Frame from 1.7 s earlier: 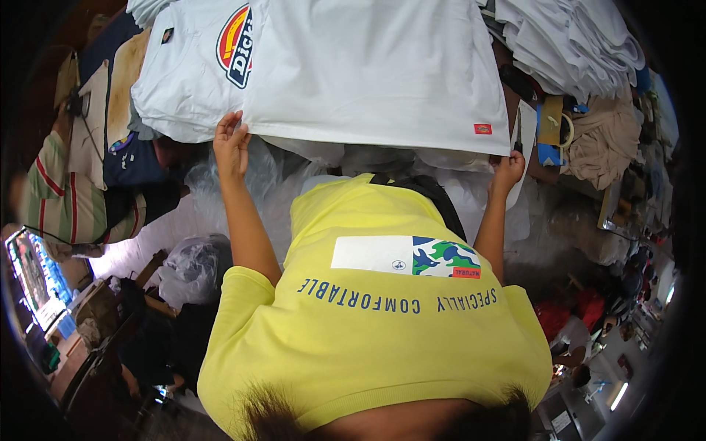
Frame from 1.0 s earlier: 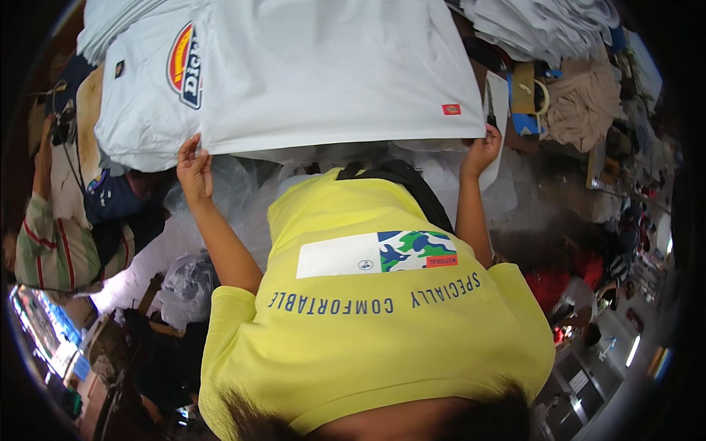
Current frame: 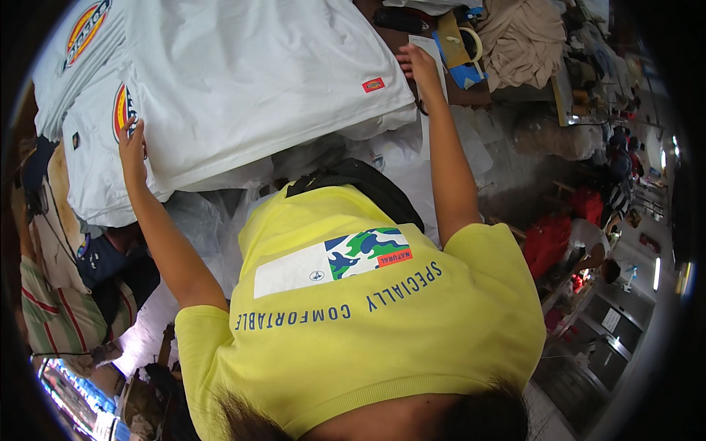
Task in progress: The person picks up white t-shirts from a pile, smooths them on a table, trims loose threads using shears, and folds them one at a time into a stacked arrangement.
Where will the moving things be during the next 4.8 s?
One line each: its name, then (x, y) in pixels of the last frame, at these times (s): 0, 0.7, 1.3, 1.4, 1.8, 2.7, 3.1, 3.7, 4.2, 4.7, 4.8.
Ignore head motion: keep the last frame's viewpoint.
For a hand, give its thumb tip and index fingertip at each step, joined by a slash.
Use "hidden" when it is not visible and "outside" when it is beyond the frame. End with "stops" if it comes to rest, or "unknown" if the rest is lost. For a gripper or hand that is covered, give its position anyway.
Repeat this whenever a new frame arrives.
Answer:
white Dickies logo sleeveless shirt: (254, 72) (275, 101) (269, 108) (268, 106) (278, 139) (283, 160) (289, 180) (276, 143) (280, 130) stops
left hand: (142, 122)/(137, 119) (205, 227)/(193, 220) (191, 154)/(178, 144) (190, 156)/(178, 149) (184, 196)/(174, 197) (192, 221)/(206, 198) (166, 221)/(186, 193) (148, 99)/(152, 90) (168, 94)/(173, 87) (205, 187)/(199, 180) (209, 185)/(203, 181)
right hand: (408, 46)/(400, 51) (393, 165)/(397, 162) (354, 78)/(355, 62) (355, 80)/(360, 66) (409, 120)/(412, 109) (391, 141)/(376, 144) (409, 140)/(379, 129) (384, 9)/(367, 11) (370, 23)/(362, 28) (374, 148)/(375, 131) (371, 147)/(373, 130)

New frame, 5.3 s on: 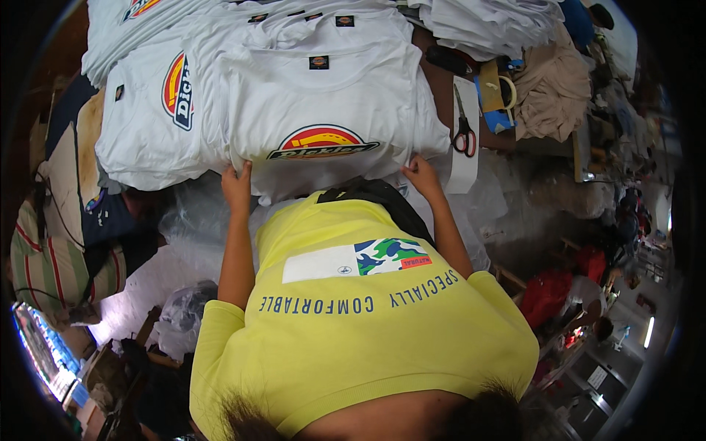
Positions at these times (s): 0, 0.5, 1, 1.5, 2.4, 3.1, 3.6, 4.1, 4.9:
white Dickies logo sleeveless shirt: (322, 138) (323, 138) (329, 152) (332, 156) (329, 129) (327, 126) stops
left hand: (250, 164)/(237, 162) (237, 180)/(242, 169) (215, 194)/(212, 188) (222, 211)/(211, 209) (276, 124)/(270, 103) (260, 70)/(261, 55) (247, 70)/(252, 65) (242, 68)/(249, 56) (257, 58)/(256, 48)
right hand: (402, 172)/(411, 164) (404, 174)/(414, 165) (445, 179)/(450, 177) (446, 186)/(450, 181) (370, 132)/(376, 104) (385, 58)/(392, 49) (386, 54)/(393, 49) stops

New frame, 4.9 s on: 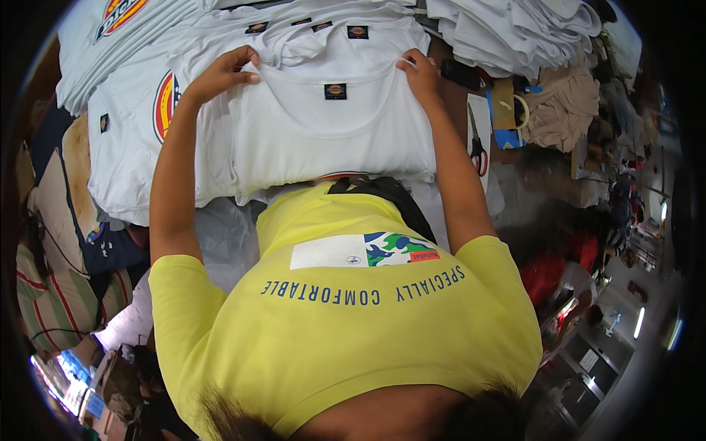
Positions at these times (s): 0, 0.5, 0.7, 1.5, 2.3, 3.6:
white Dickies logo sleeveless shirt: (334, 149) (335, 145) (334, 144) (320, 144) (335, 144) (336, 146)
left hand: (258, 79)/(256, 65) (255, 70)/(252, 63) (251, 62)/(249, 64) (245, 66)/(243, 63) (258, 59)/(242, 61) (238, 67)/(228, 65)
right hand: (397, 63)/(405, 59) (401, 61)/(410, 57) (401, 60)/(409, 55) (268, 56)/(272, 41) (405, 58)/(412, 57) (390, 45)/(396, 38)

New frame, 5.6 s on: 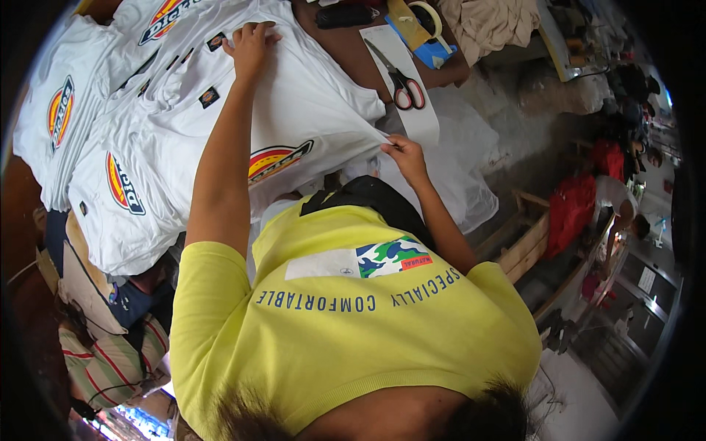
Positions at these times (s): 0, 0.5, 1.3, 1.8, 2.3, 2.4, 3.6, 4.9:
white Dickies logo sleeveless shirt: (289, 135) (273, 146) (274, 146) (274, 145) (274, 143) (276, 138) (241, 161) (257, 153)
left hand: (275, 35)/(271, 23) (212, 114)/(215, 107) (219, 118)/(210, 108) (218, 119)/(208, 108) (223, 119)/(214, 101) (230, 99)/(223, 87) (228, 230)/(219, 227) (269, 229)/(261, 225)
right hand: (380, 147)/(381, 141) (377, 159)/(381, 154) (372, 157)/(376, 154) (370, 156)/(375, 152) (367, 152)/(372, 146) (368, 152)/(372, 145) (165, 111)/(156, 115) (221, 86)/(218, 74)

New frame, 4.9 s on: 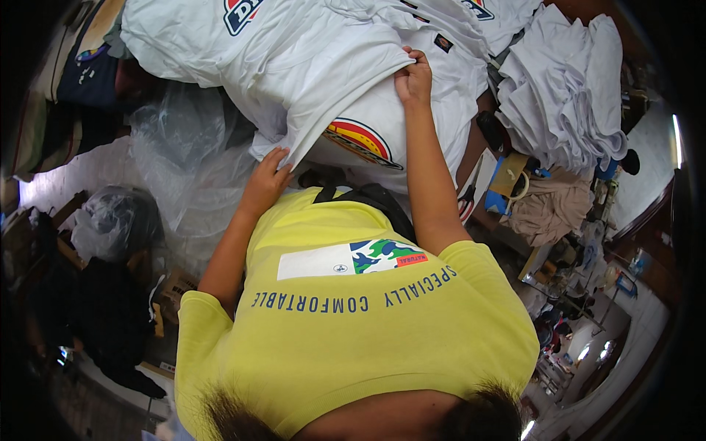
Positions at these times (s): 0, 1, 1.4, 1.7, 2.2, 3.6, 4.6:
white Dickies logo sleeveless shirt: (347, 119) (345, 118) (339, 116) (339, 116) (358, 114) (355, 130) (357, 131)
left hand: (289, 175)/(289, 166) (286, 172)/(285, 166) (260, 137)/(235, 111) (221, 122)/(209, 109) (355, 4)/outside (273, 84)/(287, 84) (275, 49)/(292, 40)
right hand: (400, 60)/(413, 54) (416, 60)/(431, 59) (408, 25)/(420, 15) (426, 42)/(435, 27) (454, 92)/(465, 87) (416, 173)/(418, 167) (443, 170)/(448, 159)

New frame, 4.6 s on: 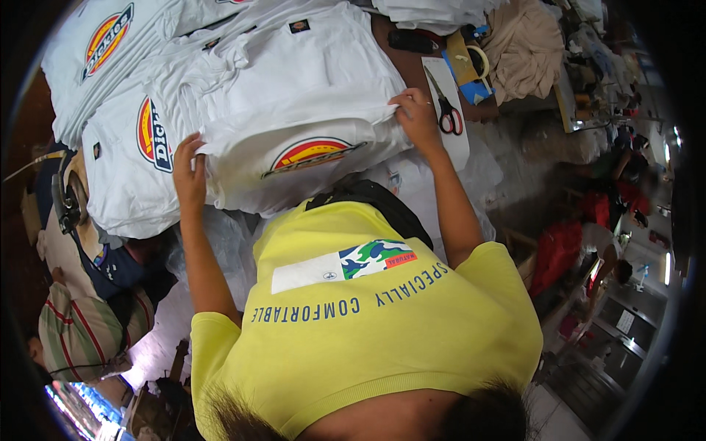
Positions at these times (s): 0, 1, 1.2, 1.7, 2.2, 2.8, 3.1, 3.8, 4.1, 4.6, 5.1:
white Dickies logo sleeveless shirt: (309, 149) hidden (263, 71) (284, 93) (285, 93) (284, 99) (286, 105) (283, 97) (282, 94) (278, 88) (267, 80)

